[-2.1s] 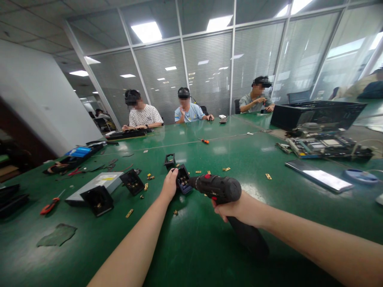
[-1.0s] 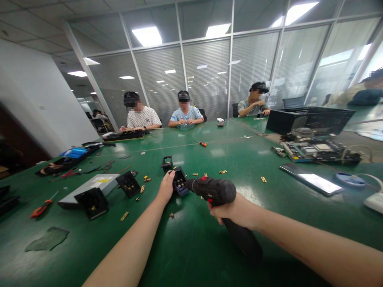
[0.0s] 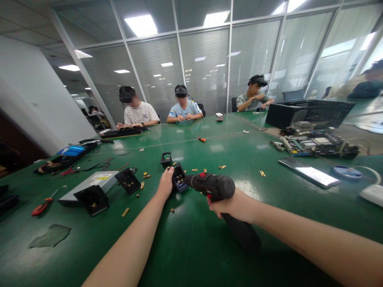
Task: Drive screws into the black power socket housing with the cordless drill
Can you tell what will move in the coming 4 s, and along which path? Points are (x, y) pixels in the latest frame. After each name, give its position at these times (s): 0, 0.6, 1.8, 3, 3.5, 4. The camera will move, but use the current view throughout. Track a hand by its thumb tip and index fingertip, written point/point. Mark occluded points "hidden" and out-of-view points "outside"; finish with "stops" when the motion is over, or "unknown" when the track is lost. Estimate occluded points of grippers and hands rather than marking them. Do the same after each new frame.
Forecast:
right hand: (213, 210)/(213, 205) (214, 211)/(213, 203) (214, 214)/(201, 190) (215, 213)/(201, 188) (214, 213)/(201, 190) (214, 214)/(203, 193)

